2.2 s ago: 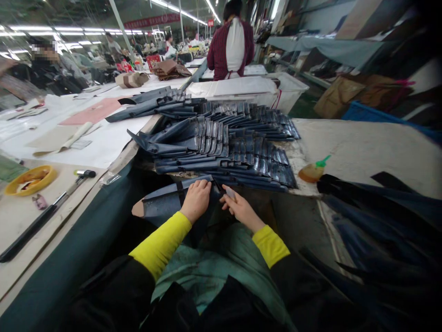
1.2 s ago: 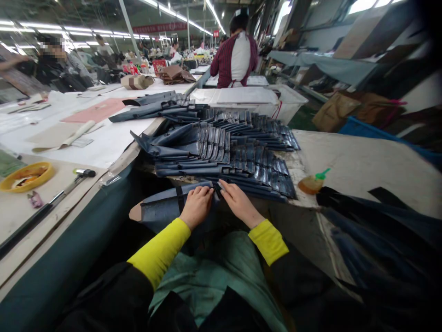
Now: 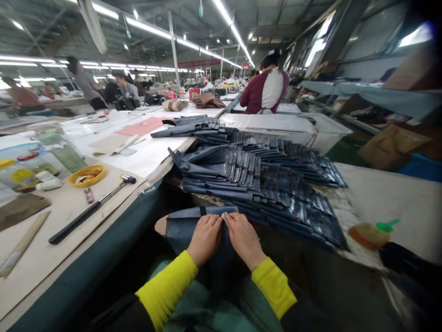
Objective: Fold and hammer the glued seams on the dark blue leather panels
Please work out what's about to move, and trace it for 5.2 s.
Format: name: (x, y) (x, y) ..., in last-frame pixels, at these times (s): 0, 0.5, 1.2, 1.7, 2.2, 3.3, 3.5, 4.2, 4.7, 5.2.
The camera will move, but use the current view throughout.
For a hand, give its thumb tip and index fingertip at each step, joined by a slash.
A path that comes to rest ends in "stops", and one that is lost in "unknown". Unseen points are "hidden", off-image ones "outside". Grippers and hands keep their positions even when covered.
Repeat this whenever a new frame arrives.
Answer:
wooden-handled folding tool: (224, 217) (216, 217) (236, 217) (213, 221) (215, 223) (212, 224) (213, 224) (211, 222) (210, 221) (203, 220)
left hand: (220, 229)/(225, 221) (212, 230)/(217, 221) (212, 234)/(216, 219) (205, 236)/(205, 220) (200, 234)/(200, 225) (207, 234)/(211, 227) (208, 234)/(212, 226) (207, 231)/(211, 223) (207, 234)/(211, 224) (199, 235)/(203, 224)
right hand: (227, 222)/(223, 216) (221, 222)/(215, 216) (241, 222)/(234, 216) (219, 225)/(212, 221) (218, 223)/(213, 223) (217, 224)/(213, 226) (217, 223)/(212, 225) (219, 221)/(209, 218) (214, 223)/(208, 220) (207, 225)/(201, 221)

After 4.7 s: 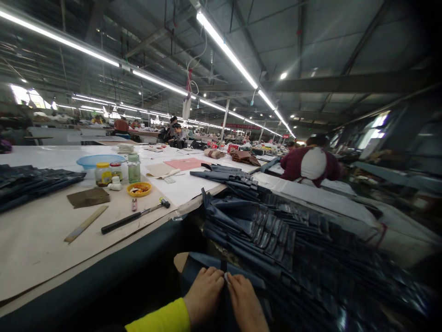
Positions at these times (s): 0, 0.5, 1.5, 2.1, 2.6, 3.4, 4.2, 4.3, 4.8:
dark blue leather panel with black tape: (224, 279) (219, 285) (217, 278) (221, 279) (220, 293) (221, 303) (225, 297) (228, 301) (225, 295)
wooden-handled folding tool: (227, 278) (221, 271) (192, 259) (196, 263) (230, 275) (245, 297) (247, 300) (249, 304) (248, 299)
black-handled hammer: (138, 216) (138, 216) (138, 216) (138, 216) (138, 216) (160, 232) (200, 271) (199, 287) (205, 275)
left hand: (222, 291)/(228, 282) (213, 286)/(220, 276) (186, 270)/(190, 259) (188, 271)/(194, 257) (179, 261)/(182, 256) (155, 249)/(150, 252) (186, 292)/(184, 292) (186, 300)/(182, 305) (190, 291)/(189, 291)
right hand: (232, 282)/(225, 275) (224, 280)/(218, 272) (193, 267)/(191, 258) (200, 270)/(197, 262) (230, 282)/(228, 273) (247, 310)/(245, 296) (251, 314)/(246, 297) stops

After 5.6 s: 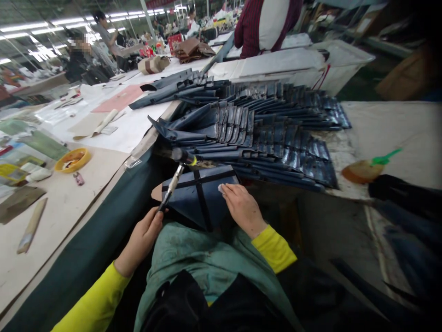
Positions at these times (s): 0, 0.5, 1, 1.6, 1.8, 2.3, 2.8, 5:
wooden-handled folding tool: (222, 188) (226, 193) (225, 189) (226, 191) (226, 192) (229, 194) (199, 191) hidden
black-handled hammer: (169, 192) (194, 199) (203, 186) (146, 211) (145, 218) (98, 187) (107, 180) (107, 180)
left hand: (166, 216)/(170, 214) (189, 209)/(186, 216) (202, 197)/(199, 203) (140, 230)/(142, 230) (134, 233)/(136, 236) (93, 194)/(90, 190) (193, 192)/(200, 184) unknown
right hand: (226, 197)/(222, 188) (228, 198)/(225, 189) (229, 198)/(225, 189) (229, 197)/(225, 188) (229, 198)/(225, 188) (234, 198)/(227, 187) (200, 192)/(196, 186) unknown

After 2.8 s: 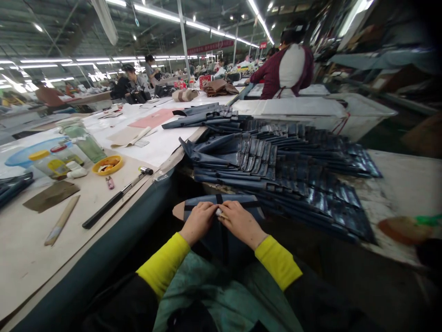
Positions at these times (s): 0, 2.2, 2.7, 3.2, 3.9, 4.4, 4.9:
wooden-handled folding tool: (221, 214) hidden hidden (324, 210) (248, 182) (220, 171) (236, 155)
dark blue leather panel with black tape: (214, 148) (214, 148) (214, 148) (214, 148) (214, 147) (205, 124) (179, 122)

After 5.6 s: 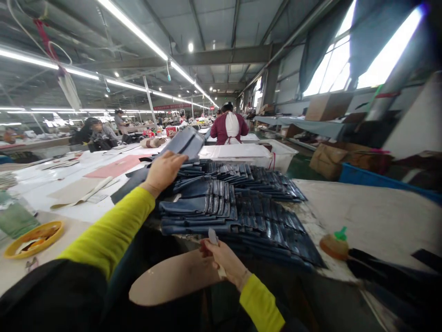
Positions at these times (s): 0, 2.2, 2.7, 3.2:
wooden-handled folding tool: (216, 251) hidden hidden (184, 224)
dark blue leather panel with black tape: (169, 159) (175, 150) hidden hidden
stack of dark blue leather panels: (135, 180) (181, 156) (169, 166) (159, 188)
dark blue leather panel with black tape: hidden hidden (164, 170) (154, 193)
left hand: (180, 166)/(186, 160) (179, 158)/(178, 159) (171, 176)/(173, 179) (185, 202)/(186, 204)

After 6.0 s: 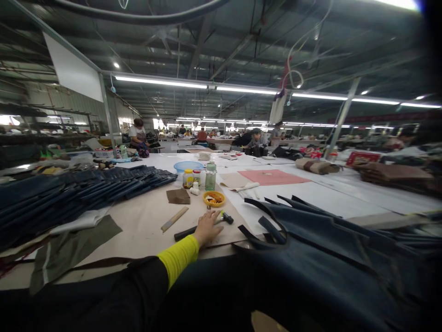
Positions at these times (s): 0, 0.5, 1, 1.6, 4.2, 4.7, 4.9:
wooden-handled folding tool: hidden hidden hidden (350, 300) outside outside hidden
dark blue leather panel with black tape: (325, 263) (328, 272) (330, 277) (327, 270) (320, 330) (331, 308) outside
left hand: (221, 227)/(220, 212) (259, 253)/(257, 222) (350, 319)/(345, 299) (328, 258)/(326, 261) (231, 295)/(231, 275) (245, 308)/(247, 289) outside/(259, 318)

